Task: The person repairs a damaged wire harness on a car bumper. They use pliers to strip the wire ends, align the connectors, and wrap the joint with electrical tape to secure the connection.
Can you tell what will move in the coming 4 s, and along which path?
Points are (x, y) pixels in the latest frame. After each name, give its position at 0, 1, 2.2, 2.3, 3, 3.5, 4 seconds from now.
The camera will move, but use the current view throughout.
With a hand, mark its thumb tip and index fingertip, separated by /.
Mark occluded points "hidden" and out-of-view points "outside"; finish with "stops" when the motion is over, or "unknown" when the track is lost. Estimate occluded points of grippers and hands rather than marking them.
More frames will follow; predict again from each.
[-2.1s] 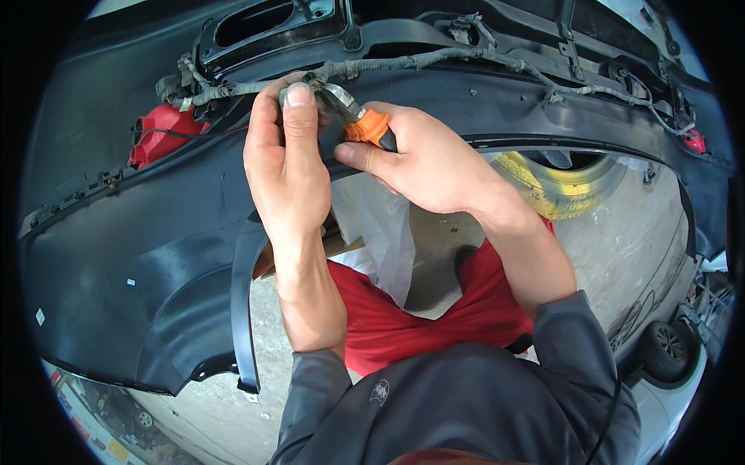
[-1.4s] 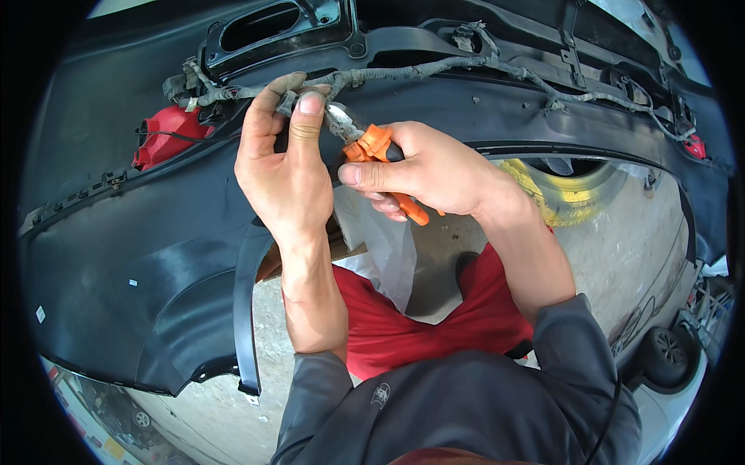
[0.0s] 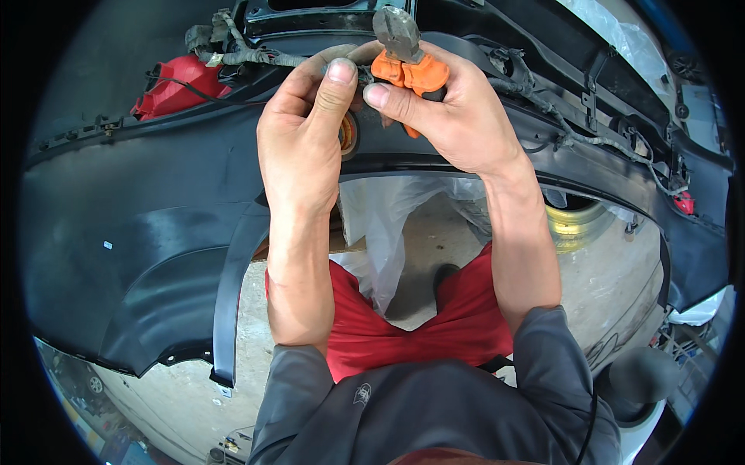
orange-handled cutting pliers: (410, 72) (434, 47) (456, 68) (461, 73) (424, 87) (423, 94) (428, 87)
gray wire harness with connectors: (363, 72) (377, 71) (382, 74) (384, 74) (377, 75) (368, 69) (380, 68)
left hand: (349, 61)/(356, 51) (351, 68)/(369, 71) (374, 95)/(376, 59) (378, 95)/(377, 60) (367, 98)/(360, 69) (373, 89)/(378, 99) (367, 81)/(372, 97)
right hand: (364, 98)/(362, 65) (397, 56)/(381, 57) (400, 87)/(414, 75) (401, 87)/(415, 75) (379, 109)/(397, 95) (390, 116)/(400, 99) (375, 122)/(394, 110)

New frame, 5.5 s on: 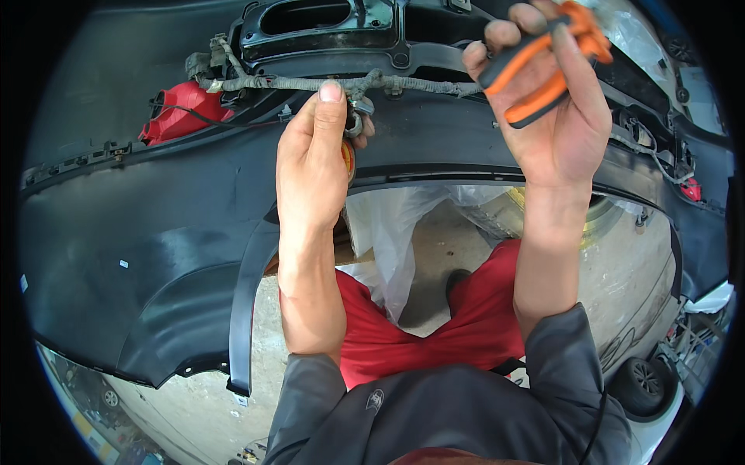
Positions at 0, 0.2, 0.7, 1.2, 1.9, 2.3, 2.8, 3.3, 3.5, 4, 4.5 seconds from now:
orange-handled cutting pliers: (561, 49) (489, 53) (454, 81) (418, 158) (487, 99) (488, 89) (478, 103) (459, 122) (454, 120) (456, 117) (450, 125)
gray wire harness with connectors: (363, 83) (362, 82) (375, 81) (380, 81) (389, 85) (371, 77) (394, 70) (386, 86) stops
roll of electrical tape with orange core: (348, 160) (341, 161) hidden hidden hidden hidden hidden (376, 173) (374, 175) (374, 165) hidden
left hand: (324, 82)/(364, 107) (315, 80)/(353, 99) (399, 120)/(350, 84) (346, 107)/(349, 93) (391, 125)/(372, 104) (402, 114)/(376, 105) (421, 100)/(422, 95) (398, 114)/(393, 97) (399, 120)/(392, 106) stops
right hand: (542, 25)/(482, 11) (471, 49)/(425, 60) (445, 124)/(444, 85) (425, 211)/(390, 153) (482, 157)/(458, 101) (470, 130)/(468, 105) (494, 144)/(486, 84) (509, 172)/(483, 96) (512, 170)/(479, 94) (518, 160)/(476, 87) (495, 170)/(471, 92)

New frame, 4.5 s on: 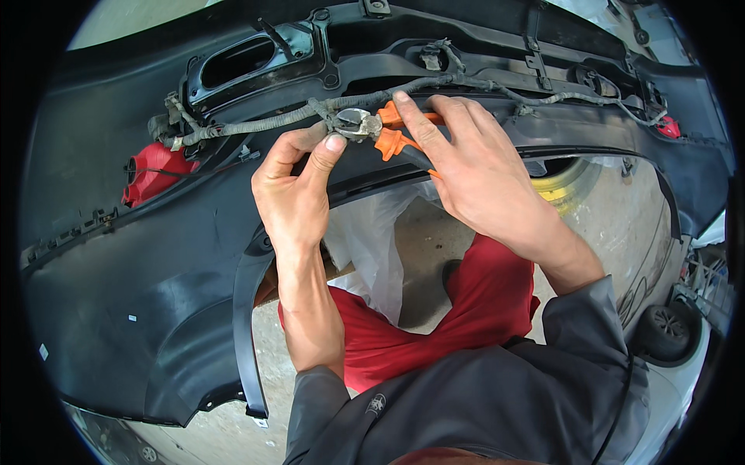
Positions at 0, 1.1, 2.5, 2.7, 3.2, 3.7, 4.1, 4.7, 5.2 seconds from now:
orange-handled cutting pliers: (391, 129) (443, 72) (389, 108) (386, 108) (352, 113) (338, 123) (359, 120) (380, 125) (373, 123)
gray wire harness with connectors: (321, 108) (321, 109) (313, 106) (315, 105) (295, 111) (293, 107) (289, 114) (313, 108) (310, 109)
roll of electrical tape with orange core: hidden hidden (337, 180) (345, 174) (318, 178) (280, 171) (296, 171) (308, 175) (320, 179)
left hand: (340, 137)/(331, 128) (341, 141)/(334, 133) (314, 135)/(322, 106) (315, 128)/(316, 106) (293, 121)/(310, 120) (257, 121)/(266, 116) (271, 125)/(281, 121) (313, 127)/(313, 115) (302, 126)/(313, 112)
right hand: (449, 160)/(400, 94) (445, 114)/(444, 54) (464, 123)/(423, 53) (435, 126)/(418, 63) (404, 146)/(389, 82) (375, 155)/(377, 95) (391, 147)/(396, 88) (427, 158)/(411, 89) (426, 149)/(409, 81)

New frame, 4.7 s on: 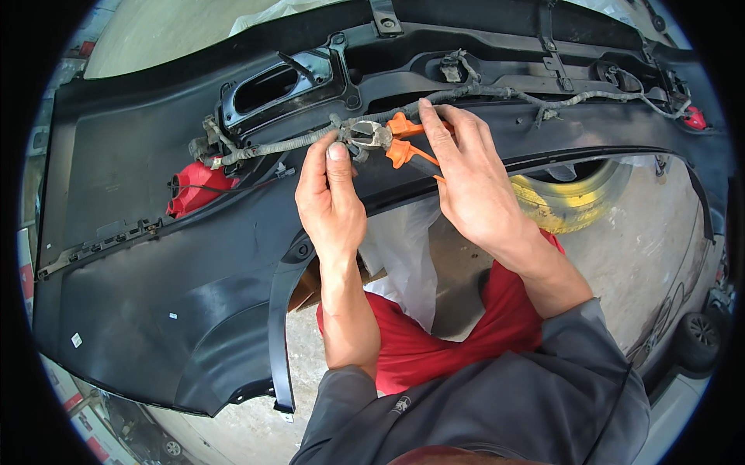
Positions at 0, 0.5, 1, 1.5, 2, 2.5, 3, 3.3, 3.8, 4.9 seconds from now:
orange-handled cutting pliers: (400, 139) (394, 138) (397, 138) (392, 141) (382, 142) (384, 138) (386, 133) (382, 134) (387, 134) (380, 134)
gray wire harness with connectors: (338, 127) (334, 128) (335, 128) (331, 129) (324, 129) (321, 132) (323, 134) (324, 134) (327, 133) (329, 130)
left hand: (338, 145)/(339, 133) (327, 145)/(337, 131) (332, 145)/(334, 132) (329, 146)/(330, 134) (313, 143)/(328, 130) (304, 145)/(331, 141) (302, 144)/(334, 144) (304, 146)/(332, 140) (308, 147)/(336, 138) (315, 149)/(331, 142)
right hand: (449, 168)/(426, 104) (446, 160)/(422, 96) (450, 160)/(422, 96) (448, 164)/(407, 101) (434, 168)/(402, 112) (429, 166)/(397, 115) (442, 147)/(397, 96) (444, 150)/(395, 95) (450, 151)/(395, 93) (442, 136)/(382, 96)

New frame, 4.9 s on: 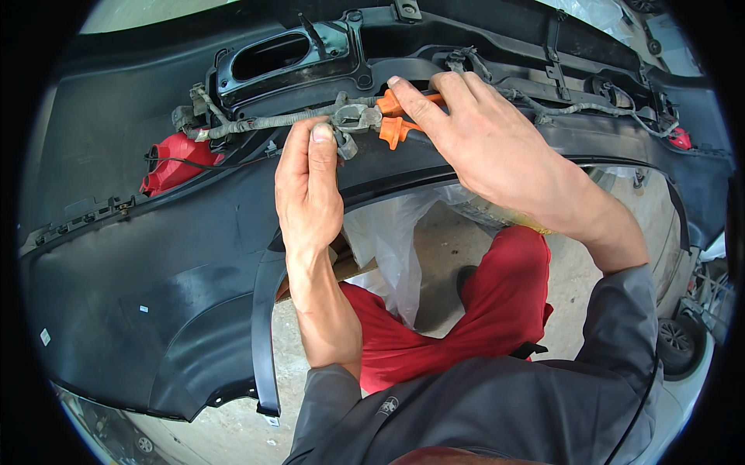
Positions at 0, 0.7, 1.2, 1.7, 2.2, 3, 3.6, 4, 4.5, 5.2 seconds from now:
orange-handled cutting pliers: (392, 119) (401, 125) (409, 127) (406, 128) (401, 131) (394, 132) (396, 129) (397, 134) (390, 134) (399, 128)
left hand: (322, 127)/(335, 123) (329, 124)/(343, 121) (332, 129)/(344, 134) (350, 135)/(340, 124) (338, 139)/(334, 129) (320, 134)/(336, 147) (313, 133)/(340, 133) (321, 135)/(335, 132) (314, 129)/(339, 130) (311, 126)/(343, 142)
right hand: (455, 129)/(402, 79) (446, 138)/(416, 100) (459, 148)/(424, 104) (454, 149)/(419, 105) (435, 154)/(412, 117) (426, 154)/(409, 119) (453, 133)/(410, 79) (436, 147)/(415, 110) (403, 171)/(402, 134) (407, 162)/(383, 171)

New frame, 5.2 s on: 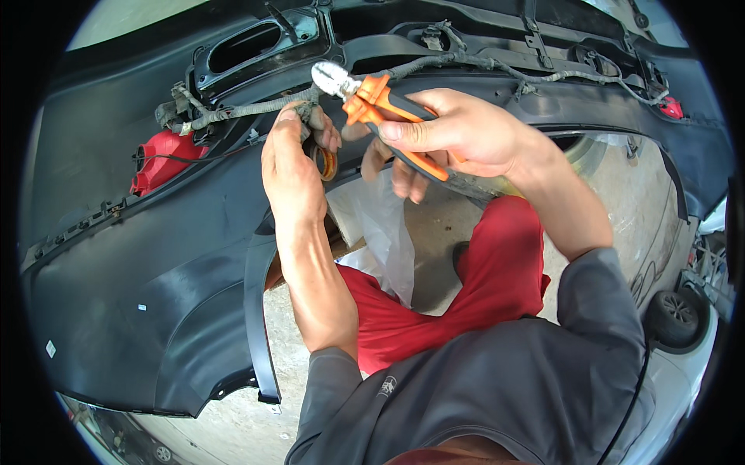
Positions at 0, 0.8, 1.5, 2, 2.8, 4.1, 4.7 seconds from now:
orange-handled cutting pliers: (369, 101) (372, 59) (364, 74) (367, 73) (368, 65) (386, 87) (381, 98)
gray wire harness with connectors: (305, 99) (319, 90) (320, 90) (324, 89) (330, 88) (314, 91) (316, 86)
left hand: (286, 110)/(318, 123) (320, 112)/(330, 101) (327, 108)/(331, 104) (339, 111)/(335, 121) (353, 106)/(362, 136) (286, 97)/(343, 103) (314, 91)/(348, 98)
right hand: (379, 133)/(359, 146) (343, 122)/(349, 70) (348, 126)/(351, 75) (348, 128)/(345, 87) (360, 112)/(349, 88) (431, 112)/(381, 46) (405, 121)/(380, 65)

